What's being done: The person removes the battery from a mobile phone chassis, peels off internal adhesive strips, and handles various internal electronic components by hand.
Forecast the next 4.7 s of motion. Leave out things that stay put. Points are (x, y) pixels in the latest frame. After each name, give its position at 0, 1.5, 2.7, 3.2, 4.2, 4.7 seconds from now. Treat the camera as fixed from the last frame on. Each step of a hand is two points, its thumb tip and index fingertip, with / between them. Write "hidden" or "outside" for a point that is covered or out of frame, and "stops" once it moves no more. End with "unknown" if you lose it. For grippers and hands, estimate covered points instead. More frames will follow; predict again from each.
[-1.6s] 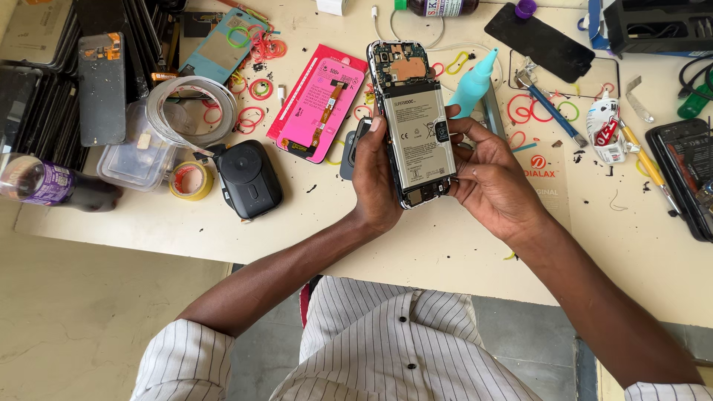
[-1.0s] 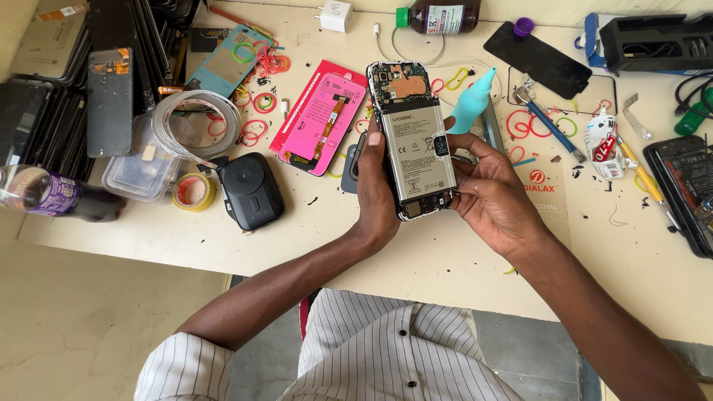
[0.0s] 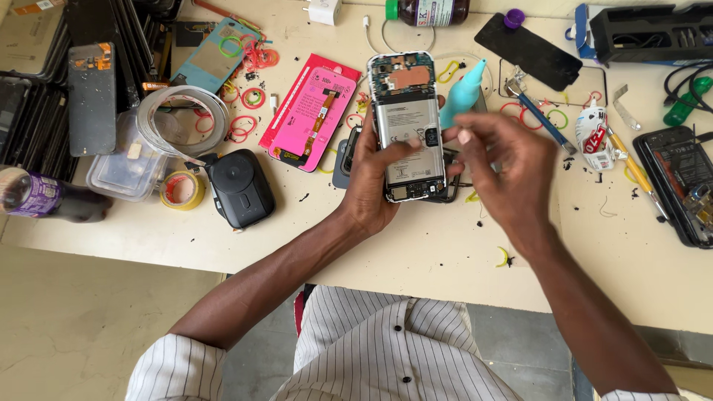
opened phone chassis: (408, 127) (431, 135) (423, 140) (425, 143) (429, 139) (426, 143)
white phone battery: (410, 138) (424, 146) (414, 147) (418, 151) stops
left hand: (418, 147)/(410, 92) (436, 183)/(429, 102) (426, 180)/(433, 123) (426, 183)/(444, 113) (436, 187)/(439, 111) (434, 185)/(443, 118)
right hand: (463, 136)/(458, 122) (445, 157)/(446, 147) (439, 153)/(438, 148) (443, 167)/(441, 154) (445, 162)/(450, 156) (447, 164)/(446, 159)

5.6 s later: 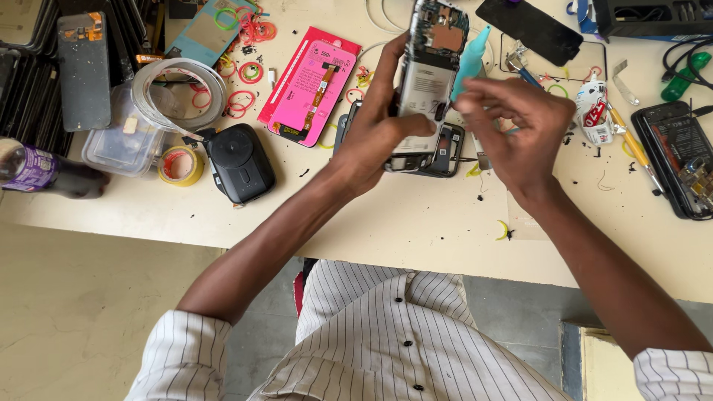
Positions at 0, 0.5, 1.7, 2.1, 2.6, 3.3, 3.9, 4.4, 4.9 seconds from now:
opened phone chassis: (427, 86) (427, 108) (417, 127) (414, 125) (393, 115) (395, 109) (386, 110) (392, 104) (392, 112)
white phone battery: (424, 100) (430, 122) (424, 148) (422, 144) (405, 135) (405, 124) (398, 128) (402, 118) (403, 128)
left hand: (428, 132)/(414, 35) (438, 127)/(413, 49) (431, 116)/(375, 83) (434, 113)/(423, 99) (411, 104)/(398, 82) (412, 107)/(390, 69) (399, 98)/(377, 72) (411, 103)/(388, 67) (407, 95)/(400, 69)
right hand: (460, 96)/(465, 84) (454, 106)/(453, 103) (444, 108)/(446, 105) (448, 103)/(447, 107) (426, 137)/(433, 122) (431, 127)/(440, 121) (424, 135)/(425, 119) (427, 132)/(434, 126) (446, 126)/(443, 126)

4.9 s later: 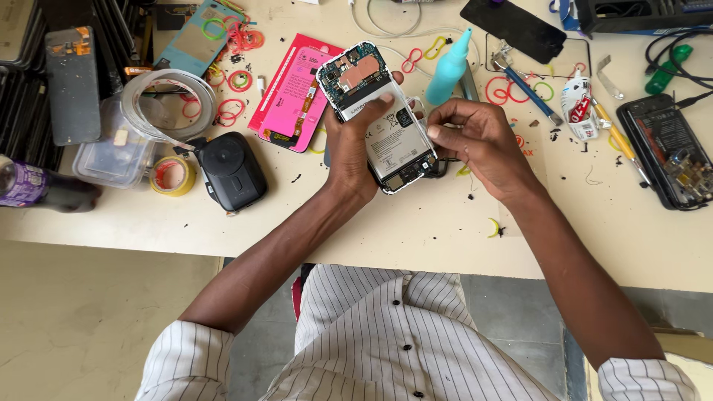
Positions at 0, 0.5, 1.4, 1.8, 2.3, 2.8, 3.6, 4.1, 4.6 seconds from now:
opened phone chassis: (378, 118) (391, 119) (396, 130) (401, 138) (401, 138) (395, 143) (385, 123) (392, 122) (372, 121)
white phone battery: (389, 134) (400, 136) (402, 146) (404, 154) (403, 152) (396, 160) (402, 141) (407, 136) (406, 136)
left hand: (391, 101)/(383, 75) (415, 102)/(404, 80) (394, 81)/(410, 86) (413, 91)/(423, 99) (405, 78)/(429, 101) (418, 90)/(424, 116) (404, 96)/(395, 83) (415, 112)/(407, 91) (335, 91)/(374, 67)
right hand: (431, 131)/(429, 130) (436, 117)/(431, 119) (429, 140)/(419, 128) (434, 146)/(421, 138) (429, 162)/(421, 148) (426, 171)/(432, 161) (414, 138)/(432, 129) (442, 122)/(442, 124) (414, 162)/(429, 128)

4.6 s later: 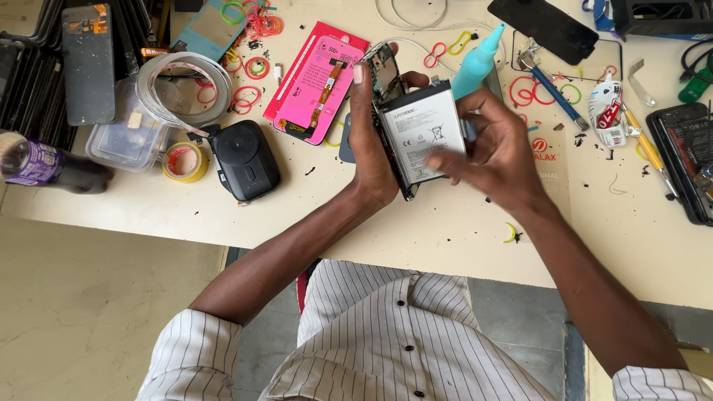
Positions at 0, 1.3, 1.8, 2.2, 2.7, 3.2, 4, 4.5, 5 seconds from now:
opened phone chassis: (390, 117) (402, 122) (390, 120) (399, 119) (381, 110) (383, 111) (397, 126) (407, 129) (414, 133)
white phone battery: (424, 134) (508, 95) (472, 99) (473, 85) (466, 92) (465, 111) hidden hidden hidden
clear adhesive film: hidden hidden (398, 130) (404, 129) (387, 122) (389, 123) (401, 136) (410, 142) (417, 143)
left hand: (355, 84)/(395, 61) (428, 113)/(377, 80) (342, 69)/(386, 48) (349, 58)/(416, 53) (324, 52)/(396, 43) (317, 57)/(400, 37) (336, 64)/(415, 59) (356, 67)/(430, 79) (367, 71)/(436, 80)
right hand: (431, 161)/(448, 126) (498, 105)/(526, 117) (472, 104)/(497, 99) (474, 87)/(495, 80) (479, 85)/(477, 70) (476, 97)/(468, 83) (440, 144)/(436, 120) (455, 112)/(437, 122) (436, 147)/(433, 117)

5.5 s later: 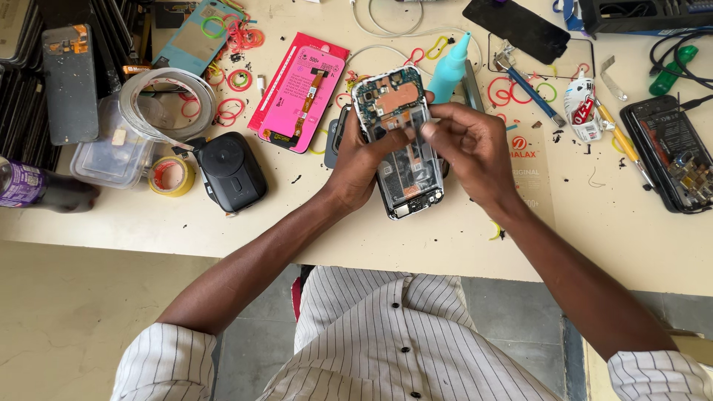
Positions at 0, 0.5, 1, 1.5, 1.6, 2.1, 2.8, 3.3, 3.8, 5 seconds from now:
opened phone chassis: (398, 143) (407, 144) (383, 116) (398, 120) (404, 121) (408, 121) (407, 118) (401, 115) (398, 114) (391, 113)
clear adhesive film: (405, 158) (414, 157) (397, 119) (412, 126) (417, 127) (417, 123) (417, 124) (416, 121) (413, 120) (400, 123)
left hand: (409, 137)/(396, 102) (408, 138)/(388, 79) (379, 108)/(360, 76) (407, 129)/(387, 95) (414, 133)/(397, 90) (420, 148)/(397, 83) (419, 149)/(391, 74) (413, 134)/(371, 64) (409, 135)/(357, 57) (395, 115)/(360, 82)
right hand: (426, 131)/(419, 117) (429, 127)/(423, 105) (429, 128)/(432, 117) (437, 121)/(429, 109) (441, 124)/(428, 113) (424, 129)/(430, 111) (419, 143)/(419, 95) (446, 118)/(439, 110) (456, 112)/(456, 107) (442, 120)/(421, 113)

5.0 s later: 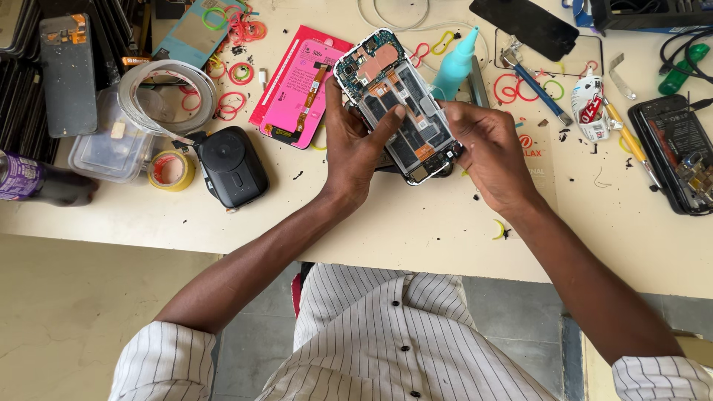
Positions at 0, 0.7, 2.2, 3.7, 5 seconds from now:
opened phone chassis: (398, 107) (399, 106) (415, 128) (404, 112) (414, 125)
clear adhesive film: (407, 118) (407, 117) (426, 133) (419, 116) (407, 141)
left hand: (402, 109)/(366, 74) (402, 112)/(371, 73) (416, 119)/(386, 78) (423, 134)/(418, 108) (416, 138)/(417, 105)
right hand: (451, 115)/(429, 108) (436, 137)/(426, 108) (437, 118)/(445, 111) (444, 114)/(451, 86) (427, 153)/(425, 145)

